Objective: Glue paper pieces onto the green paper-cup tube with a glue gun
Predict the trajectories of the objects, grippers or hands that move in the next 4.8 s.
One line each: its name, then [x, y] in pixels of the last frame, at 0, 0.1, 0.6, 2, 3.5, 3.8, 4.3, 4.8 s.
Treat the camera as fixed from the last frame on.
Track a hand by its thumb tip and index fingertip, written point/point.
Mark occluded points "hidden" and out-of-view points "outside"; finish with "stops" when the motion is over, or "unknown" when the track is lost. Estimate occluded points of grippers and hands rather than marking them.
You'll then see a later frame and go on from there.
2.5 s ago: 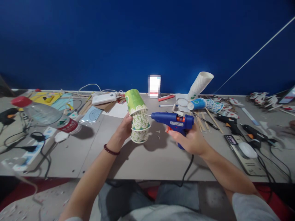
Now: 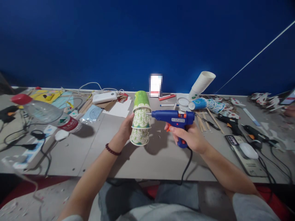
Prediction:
blue glue gun: [177, 118] [176, 118] [177, 118] [177, 120] [172, 126] [169, 127] [164, 131] [167, 128]
right hand: [168, 127]/[167, 131] [168, 127]/[167, 131] [168, 127]/[168, 131] [167, 129]/[170, 135] [162, 133]/[162, 133] [161, 134]/[161, 134] [158, 136]/[158, 132] [159, 136]/[159, 135]

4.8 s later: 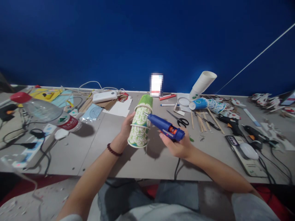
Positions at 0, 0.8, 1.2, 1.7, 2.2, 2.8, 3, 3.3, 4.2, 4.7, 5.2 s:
green paper-cup tube: [141, 121] [140, 119] [140, 117] [140, 117] [140, 117] [138, 114] [137, 113] [138, 114] stops
blue glue gun: [168, 128] [169, 129] [171, 128] [172, 127] [172, 127] [173, 126] [175, 126] [183, 118] [178, 123] [173, 127] [172, 127]
left hand: [136, 112]/[146, 113] [135, 111]/[144, 112] [135, 111]/[142, 110] [134, 111]/[141, 107] [135, 111]/[140, 106] [133, 112]/[135, 101] stops
right hand: [160, 136]/[160, 135] [161, 137]/[161, 137] [162, 137]/[163, 138] [163, 136]/[173, 145] [163, 136]/[175, 145] [164, 136]/[169, 143] [166, 134]/[166, 137] [185, 125]/[175, 120] [177, 127]/[187, 123] [171, 130]/[180, 125] [171, 132]/[180, 127]

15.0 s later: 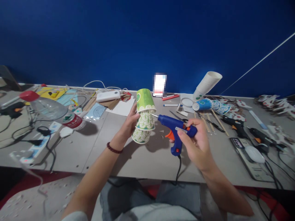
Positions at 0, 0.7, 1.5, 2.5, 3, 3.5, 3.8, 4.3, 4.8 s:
green paper-cup tube: [145, 117] [144, 116] [143, 115] [107, 110] [123, 116] [144, 116] [146, 114] [143, 116] [143, 117]
blue glue gun: [178, 127] [180, 128] [179, 131] [136, 130] [127, 130] [116, 129] stops
left hand: [140, 114]/[142, 100] [140, 115]/[141, 100] [141, 117]/[138, 98] [87, 104]/[106, 93] [108, 107]/[126, 98] [136, 108]/[147, 106] [139, 108]/[147, 108] [137, 110]/[145, 111] [137, 111]/[144, 110]
right hand: [178, 132]/[186, 127] [179, 132]/[188, 115] [177, 136]/[190, 114] [136, 127]/[140, 126] unknown

